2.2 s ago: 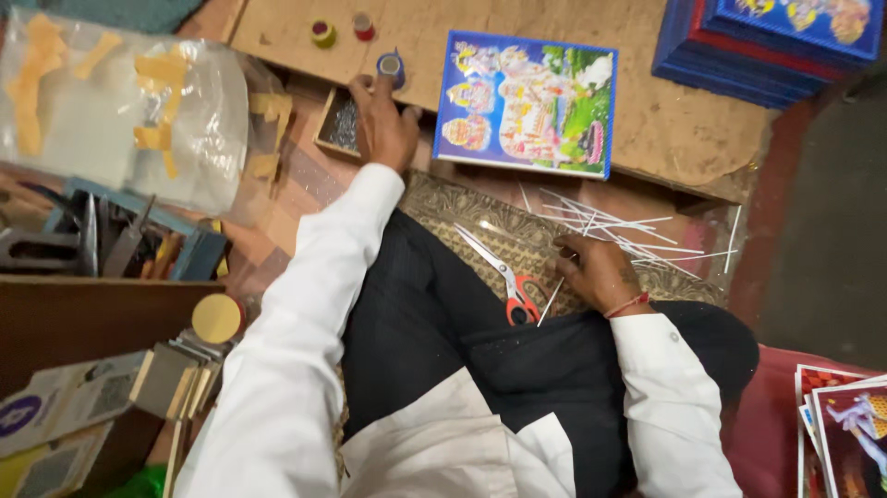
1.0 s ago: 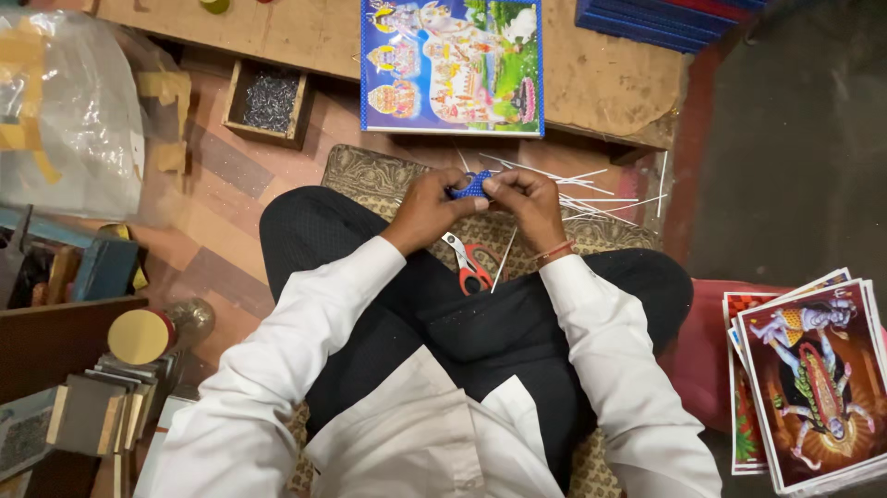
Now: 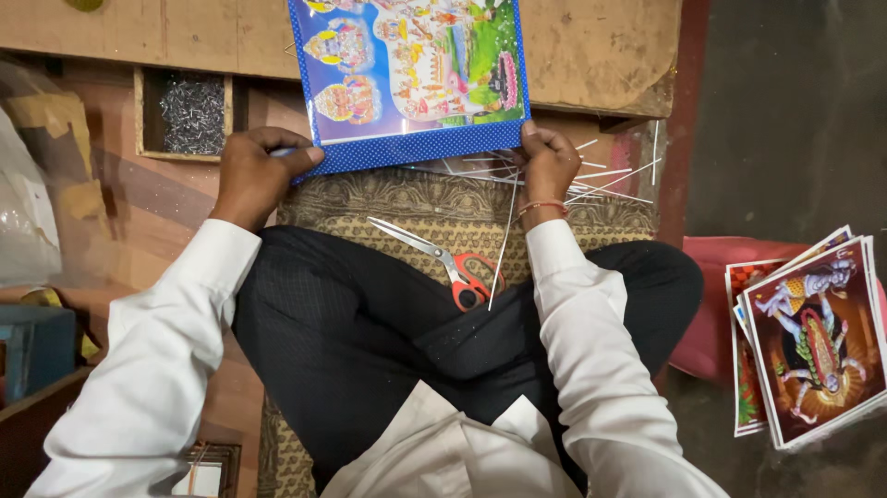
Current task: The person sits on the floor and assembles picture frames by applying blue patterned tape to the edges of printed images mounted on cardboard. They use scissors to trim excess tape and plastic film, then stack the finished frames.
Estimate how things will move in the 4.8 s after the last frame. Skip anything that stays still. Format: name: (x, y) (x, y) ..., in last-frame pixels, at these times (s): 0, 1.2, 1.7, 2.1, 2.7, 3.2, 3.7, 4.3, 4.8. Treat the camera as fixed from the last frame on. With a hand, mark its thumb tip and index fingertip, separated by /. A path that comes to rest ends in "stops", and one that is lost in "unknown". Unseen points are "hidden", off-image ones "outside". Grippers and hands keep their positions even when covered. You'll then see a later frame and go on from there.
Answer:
blue patterned tape roll: (291, 162) (303, 160) hidden hidden hidden (294, 165) (293, 170) (331, 163) (339, 161)
blue-edged deity and cow picture: (412, 69) (419, 64) (417, 65) (417, 66) (414, 66) (414, 63) (410, 63) (435, 49) (435, 49)
orange-handled scissors: (446, 259) (446, 259) (446, 259) (446, 259) (446, 259) (446, 259) (446, 259) (438, 251) (426, 266)
left hand: (319, 159)/(309, 151) (328, 151)/(313, 145) (324, 143)/(314, 142) (325, 141)/(316, 141) (322, 146)/(313, 148) (320, 145)/(318, 141) (314, 147)/(318, 143) (356, 126)/(357, 123) (365, 130)/(361, 132)
right hand: (530, 123)/(527, 133) (536, 114)/(534, 125) (535, 115)/(537, 126) (536, 115)/(535, 127) (532, 115)/(536, 112) (455, 140)/(452, 107) (481, 183)/(498, 115) (457, 280)/(462, 256) (420, 281)/(418, 263)

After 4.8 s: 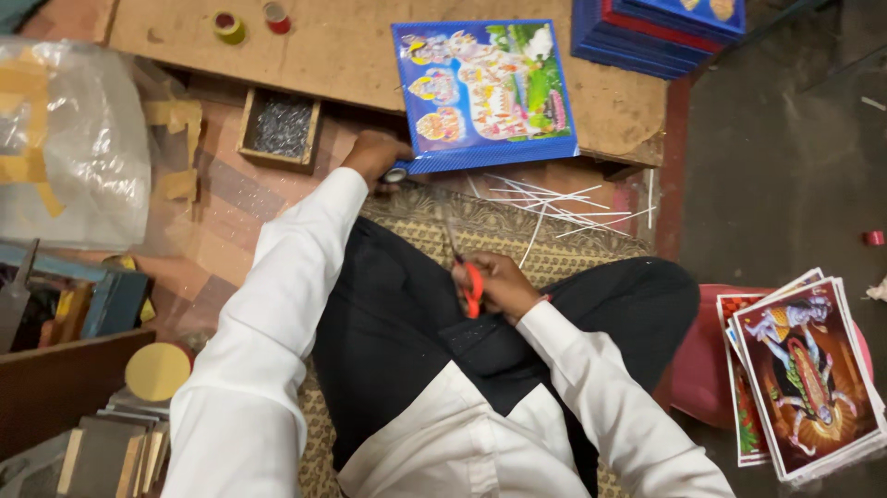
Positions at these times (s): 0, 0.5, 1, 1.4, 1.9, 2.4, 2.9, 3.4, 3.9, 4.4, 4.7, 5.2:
blue patterned tape roll: (396, 172) (400, 171) (400, 170) (396, 169) (337, 61) (328, 64) stops
blue-edged deity and cow picture: (485, 94) (485, 94) (485, 94) (485, 94) (485, 94) (489, 94) (463, 70) (450, 139) (482, 141) (480, 149) stops
orange-handled scissors: (460, 263) (432, 239) (429, 222) (429, 225) (471, 250) (478, 257) stops
left hand: (420, 151)/(415, 153) (417, 152)/(414, 154) (416, 152)/(414, 153) (409, 155)/(409, 151) (347, 62)/(319, 10) (433, 135)/(428, 126) (440, 105)/(366, 29) (416, 116)/(401, 101) (404, 112)/(400, 110) (401, 100)/(396, 113) (405, 100)/(396, 120) (407, 105)/(398, 127)
right hand: (453, 277)/(450, 266) (449, 242)/(427, 252) (433, 229)/(420, 226) (427, 241)/(421, 230) (480, 259)/(480, 231) (490, 125)/(492, 116) (552, 120)/(557, 97) (505, 138)/(498, 121) (574, 148)/(571, 140) (577, 136)/(580, 144) (577, 139)/(579, 148) (488, 139)/(500, 128)

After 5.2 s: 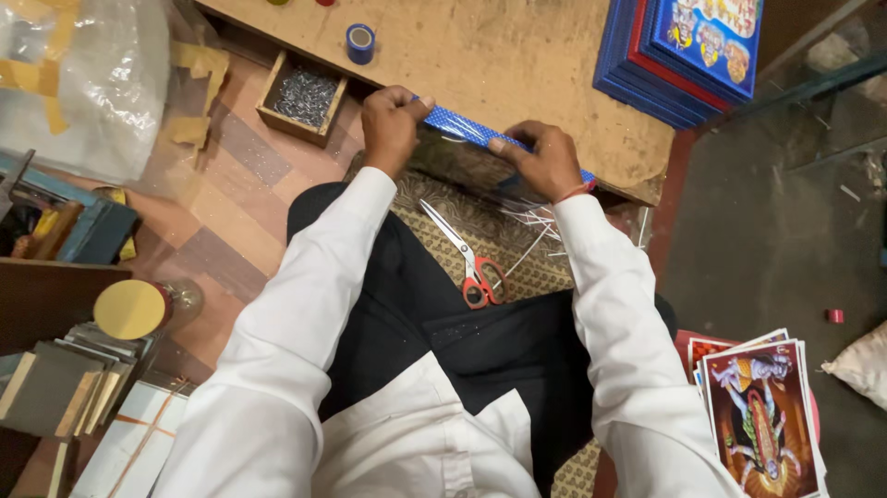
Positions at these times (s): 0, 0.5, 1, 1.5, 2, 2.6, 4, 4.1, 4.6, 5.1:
blue-edged deity and cow picture: (485, 156) (480, 156) (507, 170) (487, 160) (483, 171) (488, 167) (486, 209) (492, 208) (491, 222) (481, 221)
left hand: (428, 99)/(415, 119) (430, 98)/(421, 114) (432, 97)/(418, 111) (428, 95)/(417, 102) (446, 112)/(451, 102) (433, 134)/(431, 120) (398, 83)/(411, 95) (394, 85)/(406, 99) (403, 100)/(413, 118) (377, 106)/(382, 109)
right hand: (498, 147)/(512, 140) (503, 133)/(518, 146) (445, 165)/(450, 127) (531, 175)/(542, 153) (527, 179)/(532, 166) (554, 185)/(560, 177) (629, 232)/(631, 214) (607, 252)/(628, 235) (584, 253)/(578, 243) (584, 265)/(568, 252)

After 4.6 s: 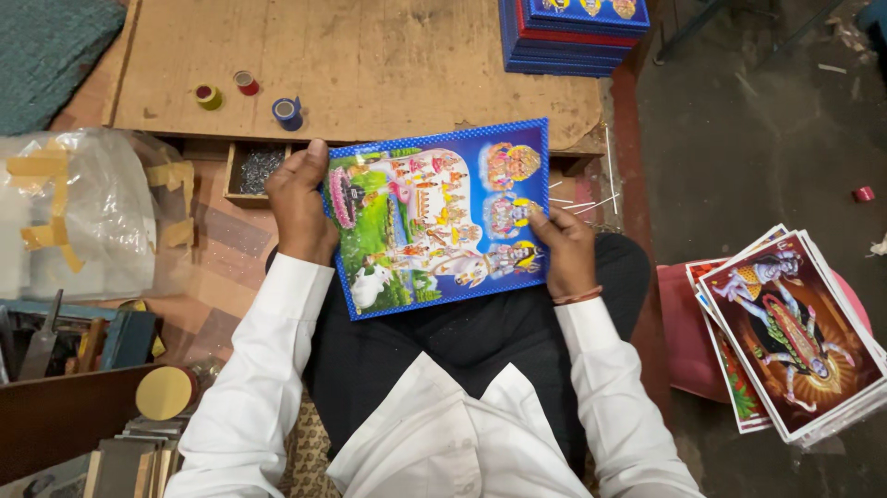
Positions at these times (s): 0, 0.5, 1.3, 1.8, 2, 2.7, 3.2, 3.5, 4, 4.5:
blue-edged deity and cow picture: (438, 219) (431, 221) (543, 223) (618, 208) (671, 211) (579, 10) outside outside outside outside
left hand: (317, 144)/(333, 156) (305, 157)/(311, 158) (403, 197)/(417, 197) (486, 224)/(497, 214) (511, 210)/(519, 211) (529, 60)/(507, 29) outside (540, 25)/outside (540, 28)/outside (500, 89)/(495, 60)
right hand: (535, 217)/(529, 210) (539, 228)/(523, 221) (580, 203)/(539, 196) (559, 199)/(527, 196) (600, 197)/(574, 189) (641, 71)/(647, 50) outside (620, 37)/(640, 5) (619, 39)/(639, 8) (631, 50)/(666, 10)

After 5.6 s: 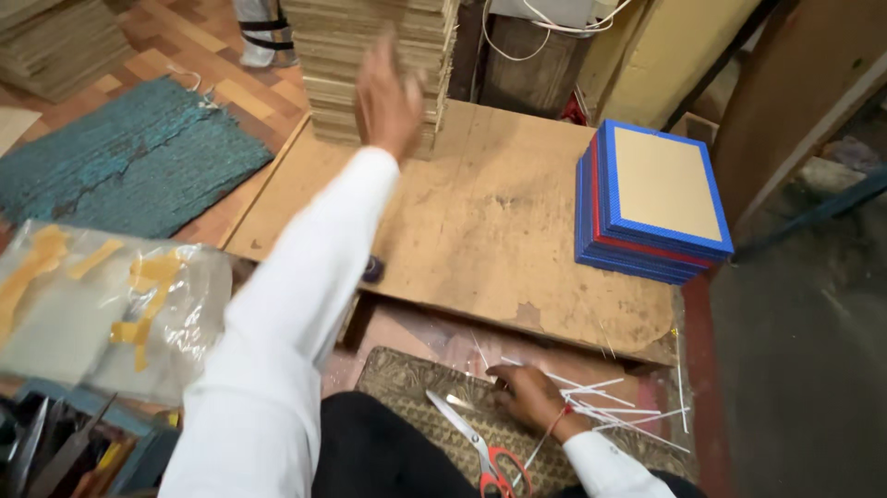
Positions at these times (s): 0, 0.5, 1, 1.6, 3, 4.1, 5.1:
plain tan backing board: hidden hidden (380, 31) (504, 342) (496, 307) (491, 292) (491, 292)
left hand: (415, 72)/(392, 32) (395, 15)/(382, 0) (366, 15)/outside (441, 302)/(443, 293) (444, 390)/(437, 334) (511, 351)/(508, 356) (225, 381)/(217, 361)
right hand: (493, 395)/(489, 373) (485, 396)/(476, 376) (499, 367)/(501, 346) (583, 363)/(620, 323) (659, 354)/(622, 352) (583, 342)/(585, 339) (539, 381)/(526, 378)

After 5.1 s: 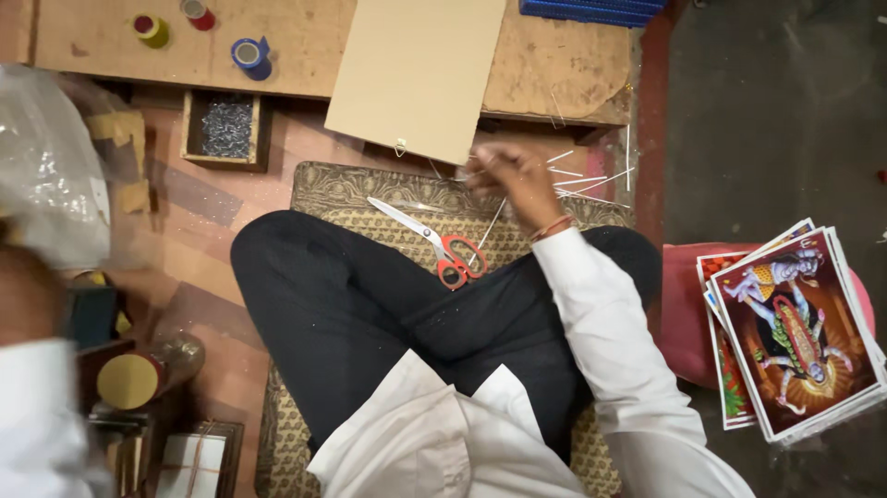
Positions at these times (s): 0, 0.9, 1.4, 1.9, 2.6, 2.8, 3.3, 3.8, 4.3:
plain tan backing board: (419, 62) (414, 62) outside outside outside outside (778, 11) (799, 26) (766, 12)
flat metal file: hidden (702, 196) (851, 30) (727, 90) outside (663, 103) outside outside (688, 97)
left hand: (101, 213)/(77, 191) (414, 111)/(411, 99) (661, 120)/(657, 80) (740, 46)/(733, 18) (743, 86)/(739, 49) (742, 81)/(736, 54) (710, 110)/(712, 80) (707, 138)/(712, 98) (668, 131)/(673, 89)
right hand: (481, 154)/(468, 155) (678, 263)/(671, 246) (798, 134)/(833, 107) (706, 198)/(732, 170) (867, 95)/outside (700, 208)/(724, 180) (866, 109)/outside (816, 169)/(847, 149) (701, 208)/(733, 183)

